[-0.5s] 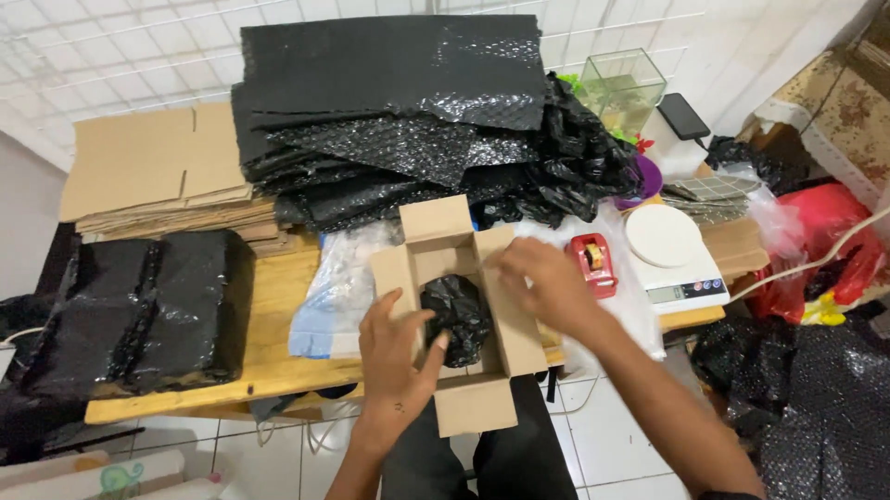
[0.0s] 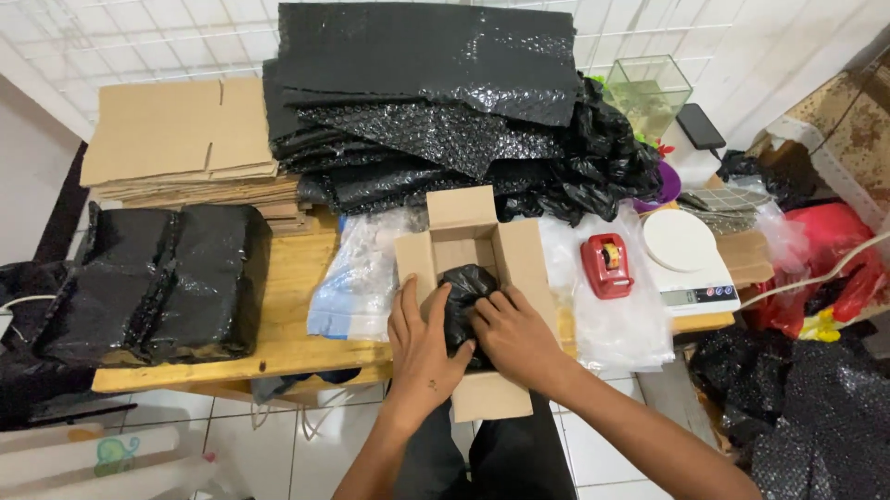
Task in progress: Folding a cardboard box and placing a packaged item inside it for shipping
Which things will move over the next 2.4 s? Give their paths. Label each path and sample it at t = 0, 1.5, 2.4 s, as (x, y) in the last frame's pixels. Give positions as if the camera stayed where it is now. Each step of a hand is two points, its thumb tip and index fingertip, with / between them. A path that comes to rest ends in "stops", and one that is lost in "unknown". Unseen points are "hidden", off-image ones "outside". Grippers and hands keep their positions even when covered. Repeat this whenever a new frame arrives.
black plastic-wrapped bundle: (467, 306) (472, 303) (485, 307)
left hand: (466, 346)/(444, 287) (444, 342)/(436, 295) (478, 340)/(470, 300)
right hand: (479, 334)/(482, 320) (469, 361)/(479, 363) (509, 296)/(509, 290)

